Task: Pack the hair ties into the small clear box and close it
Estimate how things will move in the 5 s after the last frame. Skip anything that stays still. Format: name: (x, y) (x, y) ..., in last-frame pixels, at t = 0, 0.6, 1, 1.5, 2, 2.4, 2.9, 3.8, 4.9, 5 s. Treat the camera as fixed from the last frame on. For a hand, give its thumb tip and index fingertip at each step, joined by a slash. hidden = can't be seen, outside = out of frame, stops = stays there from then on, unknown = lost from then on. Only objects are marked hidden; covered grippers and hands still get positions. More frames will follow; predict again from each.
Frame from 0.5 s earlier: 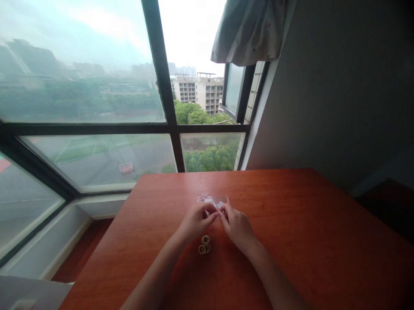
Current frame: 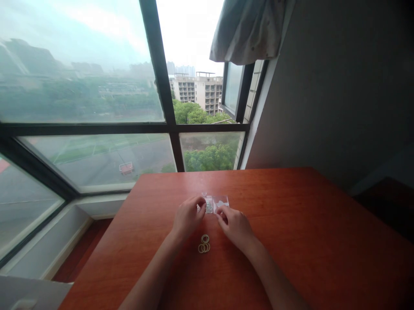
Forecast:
pale green hair tie: (205, 238) (205, 238) (208, 238) (208, 232) (208, 233) (208, 231) (214, 213) hidden hidden hidden
left hand: (204, 206)/(206, 207) (199, 203)/(201, 202) (198, 203)/(200, 203) (201, 204)/(204, 203) (199, 204)/(203, 203) (197, 201)/(199, 201) (211, 213)/(212, 215) (199, 203)/(201, 202) stops
right hand: (219, 216)/(218, 216) (209, 236)/(206, 235) (212, 237)/(209, 237) (210, 231)/(210, 233) (212, 232)/(210, 233) (211, 231)/(209, 232) (216, 215)/(215, 217) (207, 246)/(206, 240) (211, 232)/(211, 232) (211, 232)/(212, 233)

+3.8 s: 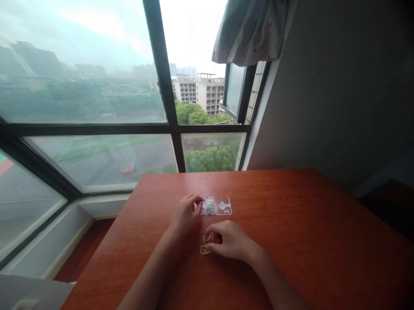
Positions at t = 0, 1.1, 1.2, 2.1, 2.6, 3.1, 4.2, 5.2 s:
yellow hair tie: (206, 239) (211, 233) (211, 233) (218, 215) hidden hidden hidden hidden
right hand: (209, 248)/(207, 242) (213, 233)/(213, 233) (213, 234)/(214, 234) (219, 216)/(217, 217) (217, 222)/(214, 224) (217, 225)/(214, 226) (213, 242)/(214, 237) (214, 235)/(212, 237)

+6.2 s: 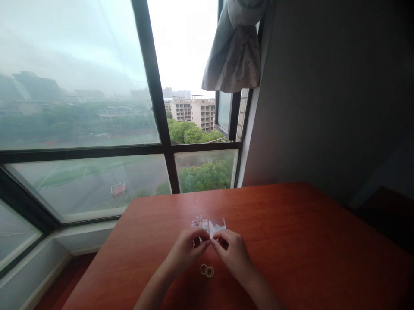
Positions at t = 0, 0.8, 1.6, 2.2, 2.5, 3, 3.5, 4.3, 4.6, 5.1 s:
yellow hair tie: (209, 271) (209, 271) (209, 271) (215, 239) (213, 239) hidden hidden hidden hidden hidden
yellow hair tie: (211, 272) (211, 272) (211, 272) (211, 272) (211, 272) (211, 272) (211, 272) (211, 275) (213, 280) (212, 244)
left hand: (209, 242)/(210, 245) (199, 226)/(200, 225) (202, 232)/(203, 229) (209, 236)/(211, 237) (210, 241)/(213, 244) (198, 227)/(199, 228) (199, 225)/(200, 228) (193, 229)/(196, 231) (192, 229)/(194, 230) (205, 235)/(208, 237)
right hand: (213, 241)/(212, 243) (214, 252)/(212, 253) (210, 270)/(210, 270) (217, 240)/(216, 242) (217, 239)/(216, 241) (216, 244)/(214, 246) (214, 252)/(212, 253) (214, 275)/(212, 269) (216, 276)/(212, 276) (217, 243)/(215, 244)

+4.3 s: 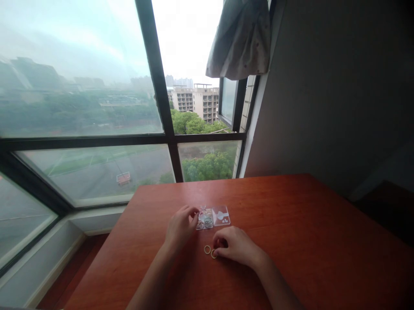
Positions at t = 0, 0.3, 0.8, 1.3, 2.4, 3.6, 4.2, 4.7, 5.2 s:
yellow hair tie: (214, 254) (216, 258) (215, 228) (216, 224) hidden hidden hidden hidden hidden
yellow hair tie: (208, 249) (208, 249) (208, 249) (208, 249) (208, 249) (214, 232) (213, 226) hidden hidden
left hand: (197, 214)/(199, 216) (195, 214)/(197, 215) (208, 220)/(210, 222) (212, 225)/(214, 227) (197, 212)/(198, 212) (203, 220)/(207, 219) (209, 228)/(213, 230) (201, 213)/(203, 213) (195, 211)/(194, 206)
right hand: (216, 255)/(214, 250) (218, 256)/(214, 255) (219, 227)/(217, 228) (219, 225)/(218, 226) (213, 242)/(212, 240) (216, 236)/(215, 238) (216, 229)/(217, 233) (218, 228)/(215, 226) (229, 217)/(226, 216)

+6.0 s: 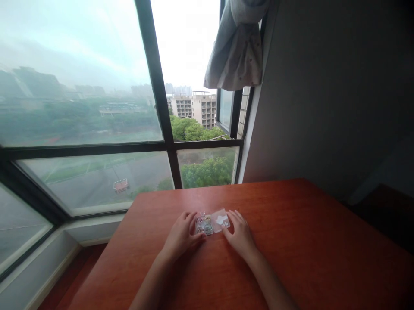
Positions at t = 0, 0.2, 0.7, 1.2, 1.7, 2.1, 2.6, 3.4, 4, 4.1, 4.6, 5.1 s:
small clear plastic box with hinged lid: (212, 222) (211, 224) (212, 225) (212, 226) (212, 226) (212, 226) (212, 226) (213, 227) (250, 212) (254, 213) (257, 215) (257, 215)
left hand: (201, 234)/(198, 213) (205, 236)/(202, 215) (212, 238)/(207, 218) (211, 239)/(207, 217) (211, 239)/(208, 217) (212, 240)/(208, 220) (211, 241)/(208, 222) (206, 228)/(206, 227) (205, 234)/(208, 227) (205, 233)/(208, 228) (208, 235)/(212, 231) (209, 236)/(215, 235)
right hand: (225, 226)/(225, 213) (222, 229)/(221, 213) (217, 236)/(213, 222) (217, 236)/(211, 225) (217, 235)/(210, 227) (217, 235)/(211, 228) (218, 236)/(212, 227) (214, 241)/(213, 221) (250, 218)/(254, 204) (253, 219)/(257, 206) (219, 231)/(213, 231) (218, 236)/(213, 236)

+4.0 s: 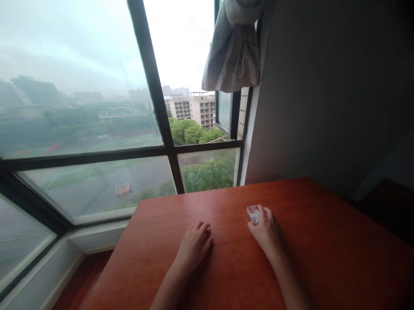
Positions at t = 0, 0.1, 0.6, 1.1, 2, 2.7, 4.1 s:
left hand: (210, 239)/(213, 232) (210, 238)/(212, 233) (213, 240)/(217, 236) (215, 241)/(220, 240) stops
right hand: (255, 220)/(259, 206) (258, 222)/(262, 207) (224, 236)/(219, 235) (223, 241)/(218, 241) stops

